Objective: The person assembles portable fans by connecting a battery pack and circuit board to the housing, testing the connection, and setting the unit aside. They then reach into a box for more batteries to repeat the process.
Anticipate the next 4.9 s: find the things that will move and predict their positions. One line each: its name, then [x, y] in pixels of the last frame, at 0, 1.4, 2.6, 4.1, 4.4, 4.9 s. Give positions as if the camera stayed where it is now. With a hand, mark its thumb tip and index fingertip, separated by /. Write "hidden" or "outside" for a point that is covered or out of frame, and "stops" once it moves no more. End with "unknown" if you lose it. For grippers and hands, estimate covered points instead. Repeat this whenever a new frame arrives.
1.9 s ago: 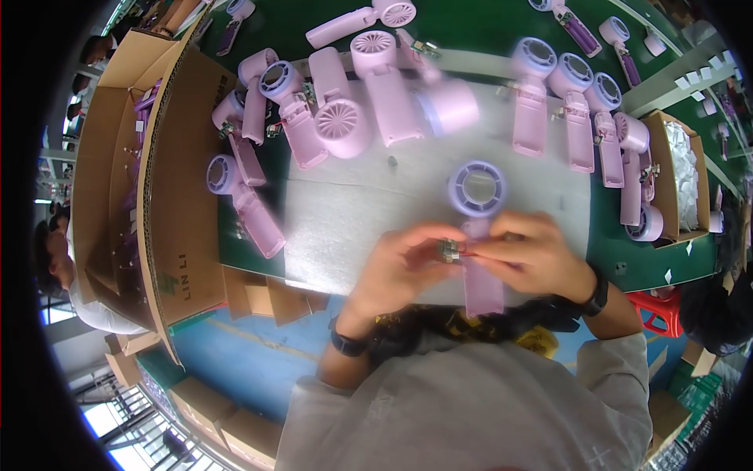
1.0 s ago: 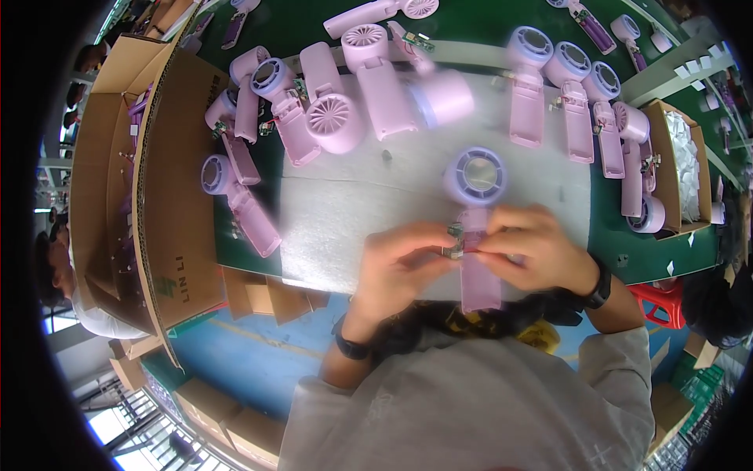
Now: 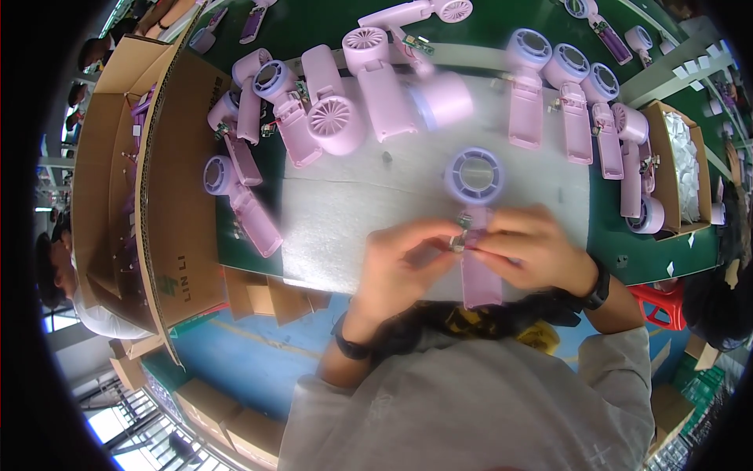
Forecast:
purple battery pack: hidden [491, 251] [505, 251] [513, 249] [515, 245] [506, 244]
left hand: [450, 259]/[453, 229] [452, 255]/[465, 237] [466, 251]/[475, 212] [469, 247]/[491, 226] [470, 247]/[491, 224] [446, 245]/[467, 222]
right hand: [481, 250]/[485, 249] [476, 251]/[470, 228] [486, 240]/[488, 227] [536, 253]/[535, 237] [539, 254]/[541, 249] [516, 258]/[526, 247]

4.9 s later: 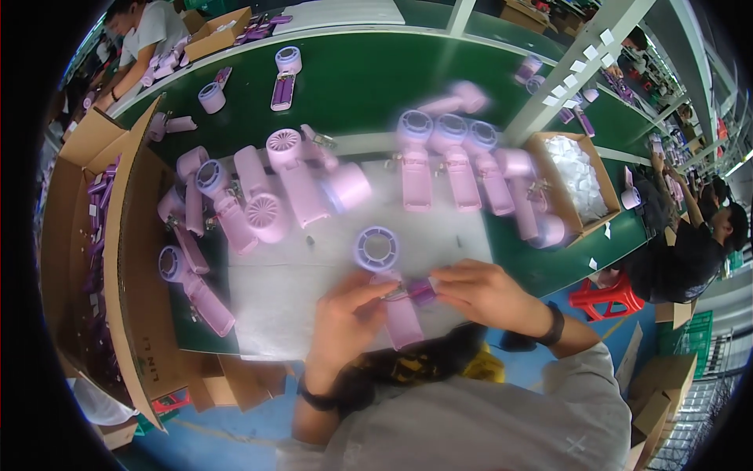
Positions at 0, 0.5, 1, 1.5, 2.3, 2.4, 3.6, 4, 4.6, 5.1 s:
pink fan housing with blue ring: [388, 283] [390, 285] [405, 282] [410, 282] [422, 304] [427, 313] [401, 269] stops
purple battery pack: [424, 291] [426, 291] [442, 287] [442, 287] [442, 287] [444, 289] [453, 311] [449, 315] [415, 315] [412, 312]
pink fan housing with blue ring: [454, 101] [454, 101] [454, 101] [489, 111] [319, 231] [269, 299] [229, 284] stops
left hand: [377, 306]/[390, 282] [381, 308]/[394, 284] [398, 306]/[408, 282] [402, 303]/[415, 282] [408, 298]/[418, 274] [410, 297]/[414, 271] [401, 292]/[407, 266] [400, 295]/[407, 266] [392, 295]/[406, 267] [398, 302]/[406, 269]
right hand: [442, 303]/[447, 290] [453, 298]/[446, 288] [572, 172]/[568, 159] [495, 118]/[489, 108] [362, 254]/[347, 230] [314, 302]/[290, 294] [460, 322]/[423, 283] [466, 339]/[423, 286] [430, 340]/[413, 305] [428, 339]/[417, 306]

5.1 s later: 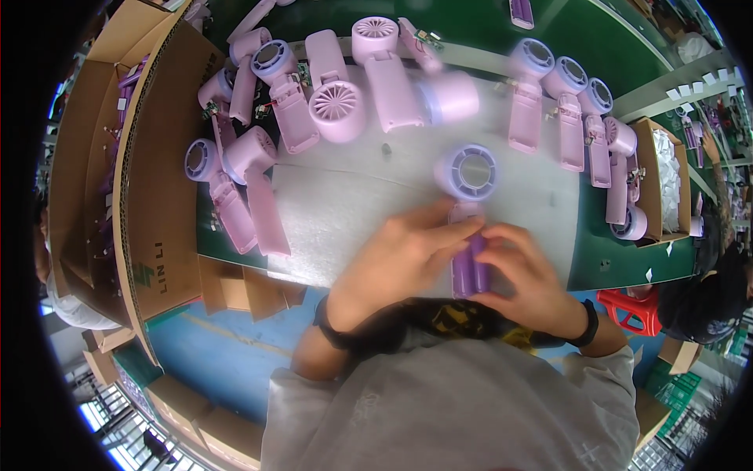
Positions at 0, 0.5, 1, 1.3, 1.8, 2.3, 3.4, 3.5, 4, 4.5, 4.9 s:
pink fan housing with blue ring: [467, 214] [469, 217] [480, 219] [537, 159] [554, 23] hidden [623, 38] stops
purple battery pack: [471, 265] [470, 266] [483, 266] hidden hidden hidden [628, 59] stops
pink fan housing with blue ring: outside outside outside outside outside outside [495, 234] [498, 226] [487, 218] [464, 220] [466, 222]
left hand: [458, 248]/[479, 215] [466, 267]/[481, 216] [486, 260]/[496, 215] [504, 256]/[515, 217] [513, 241]/[522, 228] [517, 229]/[525, 219] [198, 293]/[145, 279] [197, 272]/[136, 234] [155, 122]/[148, 95] [155, 149]/[146, 118] [154, 141]/[143, 129]
right hand: [474, 298]/[478, 260] [472, 295]/[469, 234] [467, 288]/[481, 231] [558, 230]/[556, 175] [537, 33]/[541, 24] outside [487, 262]/[492, 248] [478, 246]/[487, 236] [468, 242]/[475, 237] [456, 261]/[460, 254] [454, 262]/[464, 254]

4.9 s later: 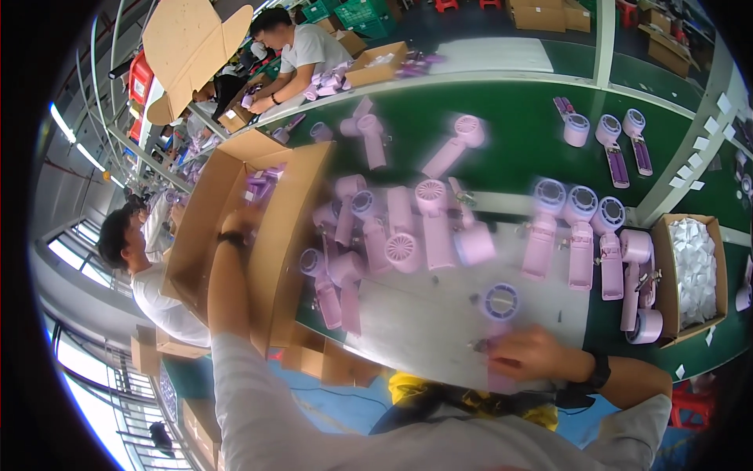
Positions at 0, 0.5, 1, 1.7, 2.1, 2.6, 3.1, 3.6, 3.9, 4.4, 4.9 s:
pink fan housing with blue ring: [500, 333] [508, 333] [516, 334] [512, 341] stops
pink fan housing with blue ring: [372, 137] [372, 137] [372, 137] [413, 135] [448, 104] [438, 91] [433, 91] [369, 194] [344, 260] [357, 277] [341, 287]
pink fan housing with blue ring: [355, 119] [355, 119] [355, 119] [355, 119] [355, 119] [355, 119] [396, 120] [288, 204] [284, 252] [343, 259] [360, 258]
left hand: [267, 219]/[258, 205] [283, 211]/[271, 196] [291, 209]/[275, 208] [306, 207]/[295, 200] [308, 193]/[292, 193] [309, 199]/[297, 200] [310, 195]/[303, 192] [310, 194]/[298, 191] [309, 194]/[295, 183] [307, 189]/[291, 179] [286, 189]/[272, 191]
right hand: [488, 365]/[496, 360] [495, 364]/[503, 359] [516, 363]/[521, 356] [420, 141]/[439, 131] [445, 105]/[453, 102] [440, 89]/[452, 88] [429, 107]/[447, 99] [451, 201]/[453, 178] [412, 277]/[421, 243] [395, 293]/[417, 262] [523, 276]/[522, 249]

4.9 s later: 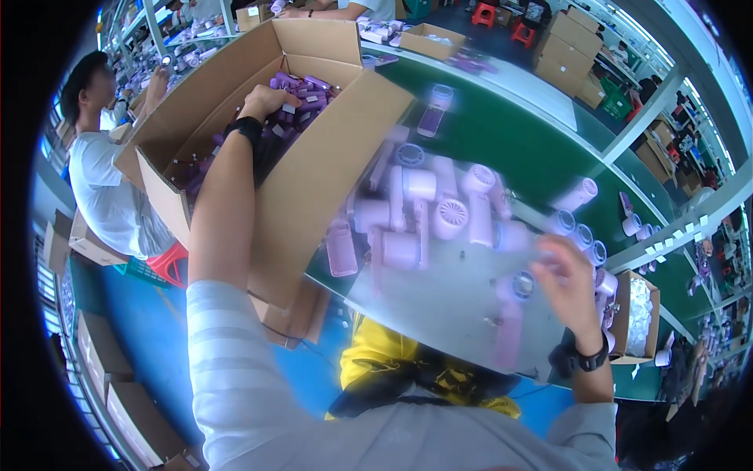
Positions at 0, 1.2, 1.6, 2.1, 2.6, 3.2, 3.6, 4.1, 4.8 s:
pink fan housing with blue ring: [511, 316] [492, 303] [494, 306] [498, 310] [519, 307] stops
bunch of purple battery packs: [286, 108] [425, 241] [429, 238] [442, 241] [456, 245] stops
purple battery pack: hidden hidden hidden [421, 247] [468, 279] [549, 332] [510, 338] [504, 342] [516, 344]
left hand: [297, 105]/[275, 102] [460, 216]/[452, 198] [431, 243]/[421, 221] [426, 246]/[426, 224] [459, 283]/[452, 258] [485, 329]/[502, 314] [474, 337]/[489, 321] [471, 339]/[492, 322] [480, 340]/[489, 328]
right hand: [532, 270]/[538, 249] [473, 305]/[496, 259] [469, 305]/[495, 260] [472, 310]/[497, 264] [509, 315]/[538, 273] [558, 306]/[540, 314] [492, 334]/[501, 325] [491, 340]/[497, 332] [498, 344]/[501, 339]

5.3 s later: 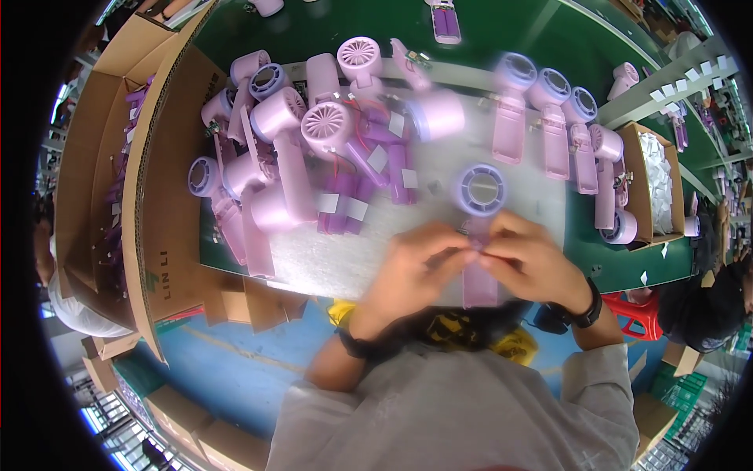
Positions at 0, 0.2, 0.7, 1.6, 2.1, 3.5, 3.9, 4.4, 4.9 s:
small green circuit board: [471, 250] [469, 249] [465, 248] [480, 240] [483, 239] [481, 231] [483, 236] [479, 238] [485, 231]
left hand: [469, 259]/[466, 246] [467, 252]/[465, 246] [462, 264]/[467, 239] [463, 258]/[479, 226] [460, 255]/[471, 229] [462, 252]/[475, 226] [466, 254]/[481, 213] stops
right hand: [479, 264]/[482, 259] [481, 254]/[484, 245] [483, 262]/[482, 254] [486, 250]/[488, 224] [481, 256]/[481, 226] [482, 246]/[484, 220] [488, 244]/[490, 226] [486, 243]/[487, 228] [490, 240]/[491, 221]

